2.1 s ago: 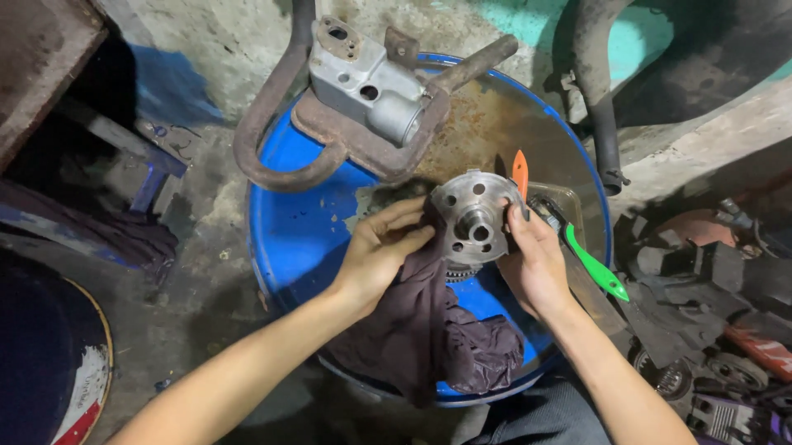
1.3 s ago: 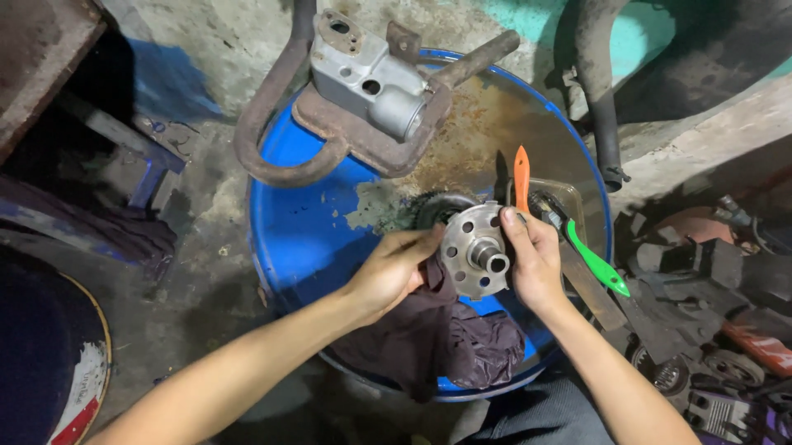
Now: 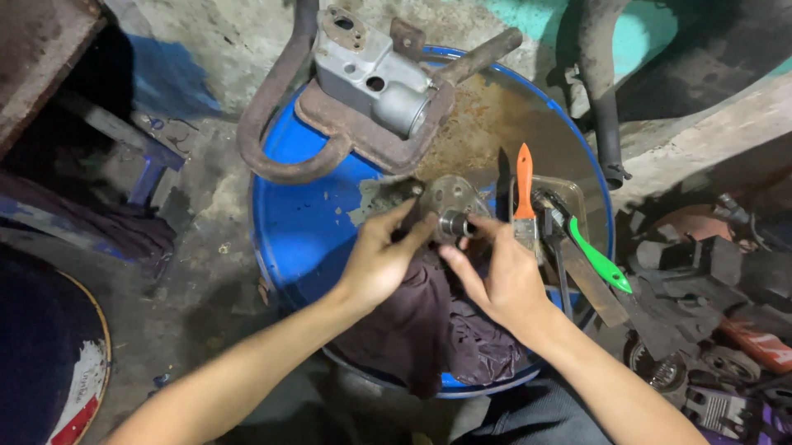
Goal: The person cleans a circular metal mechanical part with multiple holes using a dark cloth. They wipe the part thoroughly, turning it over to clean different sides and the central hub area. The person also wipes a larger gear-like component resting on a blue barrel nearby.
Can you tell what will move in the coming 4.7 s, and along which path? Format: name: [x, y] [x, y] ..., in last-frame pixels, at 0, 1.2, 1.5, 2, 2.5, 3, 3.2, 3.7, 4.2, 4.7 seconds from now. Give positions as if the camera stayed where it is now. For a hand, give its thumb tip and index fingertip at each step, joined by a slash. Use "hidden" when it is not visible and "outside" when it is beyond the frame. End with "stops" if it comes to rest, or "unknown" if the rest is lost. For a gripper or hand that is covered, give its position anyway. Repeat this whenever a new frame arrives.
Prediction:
round metal plate with holes and hub: [450, 215] [533, 238] [519, 249] [522, 255] [498, 272] [491, 266] [502, 257] [493, 262] [493, 269] [480, 264]
dark purple cloth: [427, 321] [437, 308] [439, 312] [444, 317] [440, 344] [432, 337] [429, 319] [436, 331] stops
left hand: [432, 221]/[441, 207] [496, 338]/[499, 229] [488, 350]/[491, 233] [492, 356]/[514, 258] [467, 332]/[488, 288] [465, 272]/[481, 266] [452, 243]/[459, 210] [473, 274]/[466, 256] [457, 297]/[461, 284] [437, 302]/[459, 276]
right hand: [446, 253]/[472, 216] [507, 239]/[500, 252] [512, 229]/[506, 242] [523, 245]/[517, 259] [523, 251]/[508, 282] [520, 242]/[511, 282] [531, 232]/[518, 273] [509, 236]/[504, 282] [524, 242]/[510, 287] [501, 235]/[482, 286]

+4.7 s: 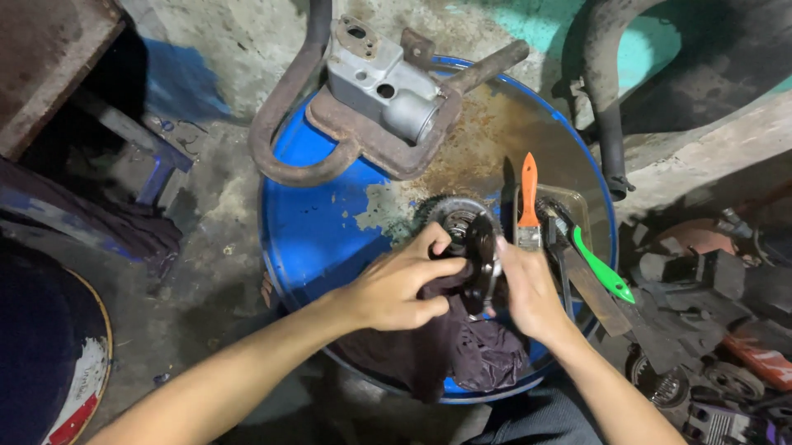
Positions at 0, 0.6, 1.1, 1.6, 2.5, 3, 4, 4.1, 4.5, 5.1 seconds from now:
round metal plate with holes and hub: [483, 266] [468, 271] [454, 260] [455, 270] [457, 257] [464, 249] [470, 274] [469, 274] [456, 264] [449, 255]
left hand: [439, 302]/[461, 278] [429, 300]/[438, 296] [426, 285]/[420, 281] [421, 287]/[406, 279] [444, 290]/[420, 279] [436, 294]/[452, 241] [427, 304]/[445, 289] [426, 303]/[443, 289] [420, 294]/[432, 280] [413, 282]/[419, 275]
right hand: [503, 237]/[484, 287] [486, 267]/[480, 271] [461, 279]/[472, 238] [494, 254]/[469, 274] [465, 268]/[469, 247] [481, 253]/[483, 237] [494, 242]/[506, 293] [502, 243]/[510, 293] [471, 268]/[472, 278] [463, 271]/[463, 244]

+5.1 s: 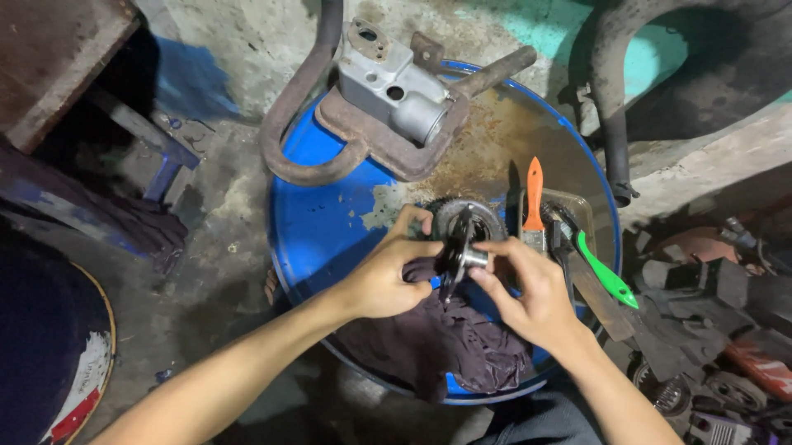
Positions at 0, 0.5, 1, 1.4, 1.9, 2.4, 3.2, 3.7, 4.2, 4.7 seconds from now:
round metal plate with holes and hub: [460, 256] [458, 261] [473, 268] [467, 269] [466, 265] stops
left hand: [423, 281]/[430, 274] [424, 281]/[425, 274] [430, 285]/[422, 283] [429, 284]/[418, 284] [428, 283]/[413, 282] [426, 280]/[408, 272] [428, 286]/[416, 283] [427, 281]/[418, 275] [427, 278]/[434, 274] [427, 275]/[423, 275]
right hand: [474, 272]/[474, 245] [465, 280]/[474, 244] [485, 277]/[490, 244] [495, 259]/[486, 314] [480, 274]/[485, 261] [478, 272]/[482, 253] [492, 264]/[479, 278] [480, 273]/[480, 260] [477, 274]/[481, 252] [474, 277]/[482, 250]

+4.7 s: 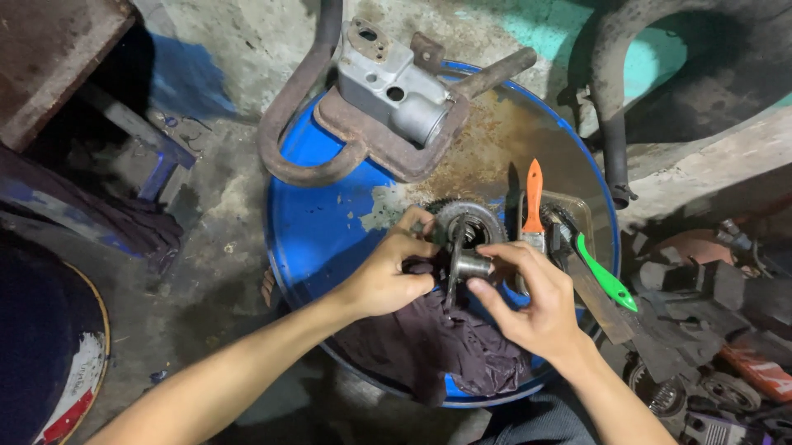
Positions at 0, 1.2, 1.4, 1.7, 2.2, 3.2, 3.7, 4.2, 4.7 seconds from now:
left hand: [425, 275]/[421, 275] [425, 276]/[413, 270] [425, 279]/[408, 272] [425, 277]/[413, 274] [428, 274]/[410, 266] [425, 279]/[409, 272] [429, 274]/[409, 270] [430, 305]/[443, 281] [428, 289]/[462, 249]
right hand: [472, 277]/[480, 250] [472, 279]/[479, 255] [482, 275]/[480, 274] [470, 280]/[476, 259] [473, 279]/[479, 263] [484, 272]/[479, 274] [483, 266]/[473, 277] [479, 260]/[480, 295] [479, 268]/[476, 251]

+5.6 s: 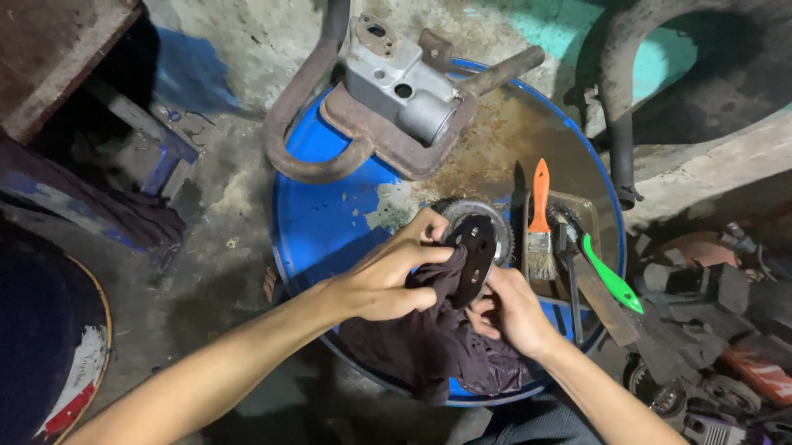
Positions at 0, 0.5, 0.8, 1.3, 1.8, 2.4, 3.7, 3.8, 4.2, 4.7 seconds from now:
round metal plate with holes and hub: [470, 261] [471, 254] [470, 257] [471, 255] [476, 256] [560, 264] [526, 262] [516, 263] [506, 258] [497, 263]
dark purple cloth: [437, 331] [432, 330] [432, 330] [433, 333] [434, 328] [434, 312] [452, 341] stops
left hand: [426, 296]/[418, 274] [429, 281]/[433, 280] [430, 274]/[456, 251] [455, 293]/[421, 271] [449, 272]/[433, 267] [462, 235]/[465, 227] [476, 290]/[504, 259] [473, 284]/[510, 265] [466, 268]/[494, 249] [462, 265]/[484, 259]
right hand: [482, 263]/[479, 304] [472, 272]/[481, 250] [488, 264]/[477, 266] [486, 247]/[472, 286] [489, 247]/[489, 283] [562, 241]/[550, 266] [547, 264]/[536, 257] [548, 265]/[537, 255] [527, 243]/[518, 277] [516, 252]/[512, 286]

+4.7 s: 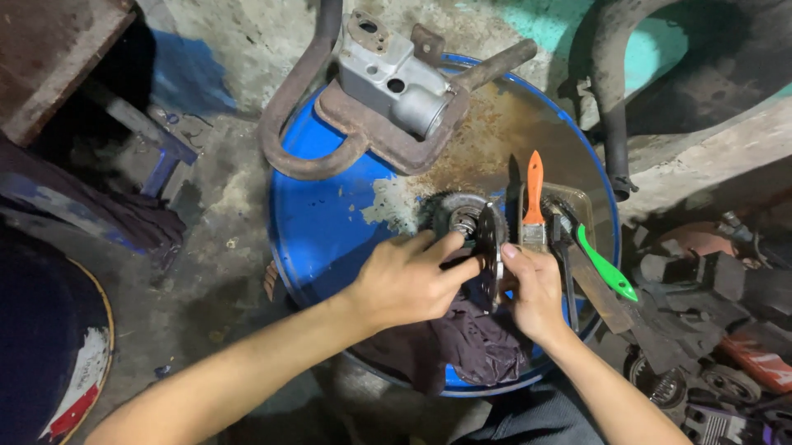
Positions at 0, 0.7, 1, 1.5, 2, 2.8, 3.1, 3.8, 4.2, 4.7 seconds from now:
round metal plate with holes and hub: [490, 258] [488, 262] [504, 258] [529, 254] [527, 262] [499, 288] [482, 277] [446, 263] [489, 279] [464, 246]
dark purple cloth: [449, 336] [438, 323] [427, 313] [443, 316] [436, 314] [453, 322] [450, 322] [440, 332] [441, 330] [440, 313]
left hand: [453, 260]/[475, 253] [439, 286]/[475, 251] [448, 248]/[464, 221] [452, 253]/[467, 213] [444, 251]/[465, 213] [489, 298]/[483, 224] [474, 276]/[464, 221] [446, 254]/[447, 219] [464, 285]/[462, 227] [425, 238]/[434, 236]
right hand: [508, 246]/[506, 280] [509, 246]/[498, 278] [487, 271]/[503, 254] [490, 267]/[499, 256] [493, 276]/[495, 274] [477, 270]/[472, 282] [472, 265]/[463, 285] [461, 282]/[462, 251] [477, 264]/[488, 253] [496, 247]/[483, 260]

